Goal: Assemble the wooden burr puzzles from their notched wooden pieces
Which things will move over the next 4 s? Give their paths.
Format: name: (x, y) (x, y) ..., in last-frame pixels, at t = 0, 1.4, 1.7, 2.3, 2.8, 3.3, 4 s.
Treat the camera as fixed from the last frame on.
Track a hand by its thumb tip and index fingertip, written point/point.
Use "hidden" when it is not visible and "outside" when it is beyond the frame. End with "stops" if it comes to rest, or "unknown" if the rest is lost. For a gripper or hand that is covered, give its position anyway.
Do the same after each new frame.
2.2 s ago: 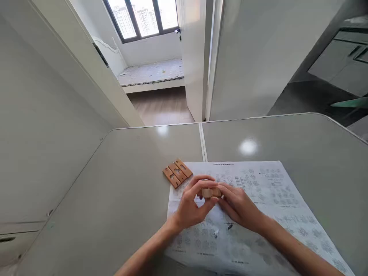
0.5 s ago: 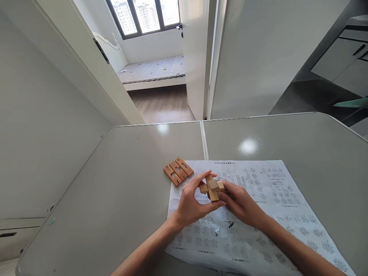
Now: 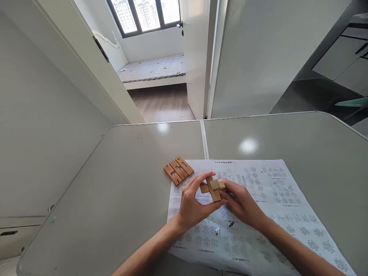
light notched wooden bar: (213, 189) (203, 181) (203, 184) (199, 174) stops
light notched wooden bar: (212, 187) (217, 174) (217, 174) (218, 174) (213, 181) (215, 191) (212, 197)
light notched wooden bar: (214, 185) (220, 172) (220, 172) (220, 172) (214, 177) (214, 188) (210, 196)
left hand: (227, 200)/(215, 175) (210, 191)/(206, 170) (208, 189)/(209, 173) (203, 183)/(205, 167) (211, 186)/(207, 183) (214, 194)/(209, 190) (217, 201)/(203, 199)
right hand: (218, 189)/(217, 195) (223, 179)/(220, 184) (223, 179)/(221, 185) (222, 179)/(220, 185) (220, 187)/(217, 191) (224, 198)/(218, 205) (217, 203)/(213, 213)

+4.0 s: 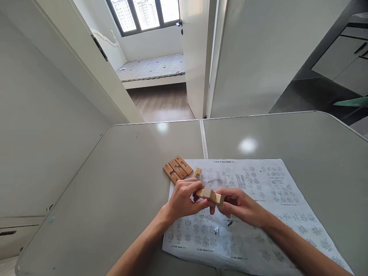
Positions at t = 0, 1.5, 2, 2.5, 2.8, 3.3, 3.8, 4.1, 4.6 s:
light notched wooden bar: (210, 196) (206, 194) (206, 194) (211, 199) (205, 184) (203, 184) (199, 181) (196, 178) (196, 178)
light notched wooden bar: (209, 195) (212, 187) (212, 187) (219, 181) (222, 170) (220, 171) (217, 175) (212, 179) (206, 188)
left hand: (216, 201)/(201, 199) (215, 196)/(194, 202) (214, 196)/(194, 202) (218, 201)/(200, 208) (210, 186)/(203, 192) (208, 184)/(204, 186) (200, 181)/(199, 175) (192, 177)/(193, 168) (165, 157)/(164, 156)
right hand: (216, 203)/(212, 213) (214, 195)/(216, 194) (214, 194)/(216, 193) (216, 188)/(222, 188) (221, 178)/(226, 181) (220, 178)/(223, 181) (224, 176)/(219, 176) (219, 182)/(214, 179) (214, 191)/(206, 185)

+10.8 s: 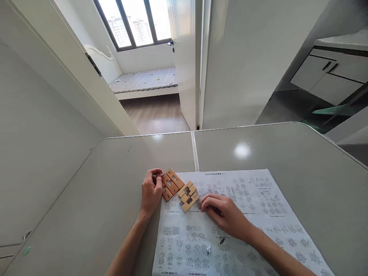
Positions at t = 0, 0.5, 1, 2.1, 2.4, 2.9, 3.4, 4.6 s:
brown wooden plank with closed slot: (175, 179) (175, 179) (175, 179) (179, 183) (178, 182) (178, 183) (171, 195) (183, 232)
brown notched wooden plank: (170, 184) (170, 184) (170, 184) (175, 189) (175, 188) (174, 189) (166, 202) (176, 249)
brown notched wooden plank: (166, 192) (166, 192) (166, 192) hidden hidden hidden hidden (167, 267)
left hand: (160, 174)/(162, 173) (162, 174)/(162, 174) (163, 176)/(165, 173) (173, 179)/(176, 175) (173, 178)/(176, 175) (173, 178)/(176, 176) (165, 191)/(169, 189) (167, 270)/(177, 231)

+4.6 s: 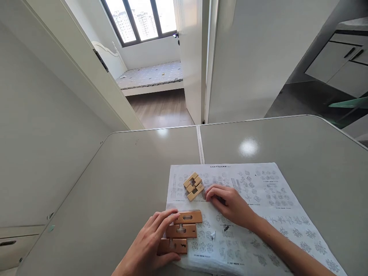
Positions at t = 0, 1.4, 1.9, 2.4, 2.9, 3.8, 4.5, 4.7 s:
brown wooden plank with closed slot: (187, 218) (222, 196) (214, 192) (218, 187) (219, 184) stops
brown notched wooden plank: (181, 232) (225, 207) (219, 201) (222, 196) (217, 192) (224, 191) stops
brown notched wooden plank: (173, 246) (220, 221) (213, 212) (216, 207) (217, 205) (219, 206) stops
left hand: (173, 249)/(182, 215) (227, 228)/(224, 201) (218, 220)/(213, 191) (221, 215)/(217, 189) (225, 212)/(220, 183) (212, 190)/(219, 189) (211, 188)/(219, 187) (211, 187)/(219, 187)
right hand: (211, 197)/(209, 205) (225, 178)/(225, 184) (222, 183)/(221, 189) (228, 181)/(228, 188) (228, 201)/(224, 201) (226, 210)/(225, 201) (226, 213)/(231, 210) (230, 207)/(233, 205)

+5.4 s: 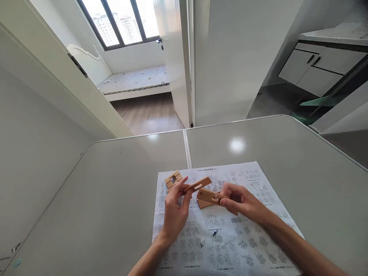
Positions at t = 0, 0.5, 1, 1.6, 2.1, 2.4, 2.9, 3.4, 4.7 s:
left hand: (190, 190)/(189, 178) (195, 195)/(196, 189) (196, 196)/(196, 183) (196, 195)/(197, 183) (196, 195)/(198, 183) (197, 197)/(197, 182) (197, 197)/(199, 182) stops

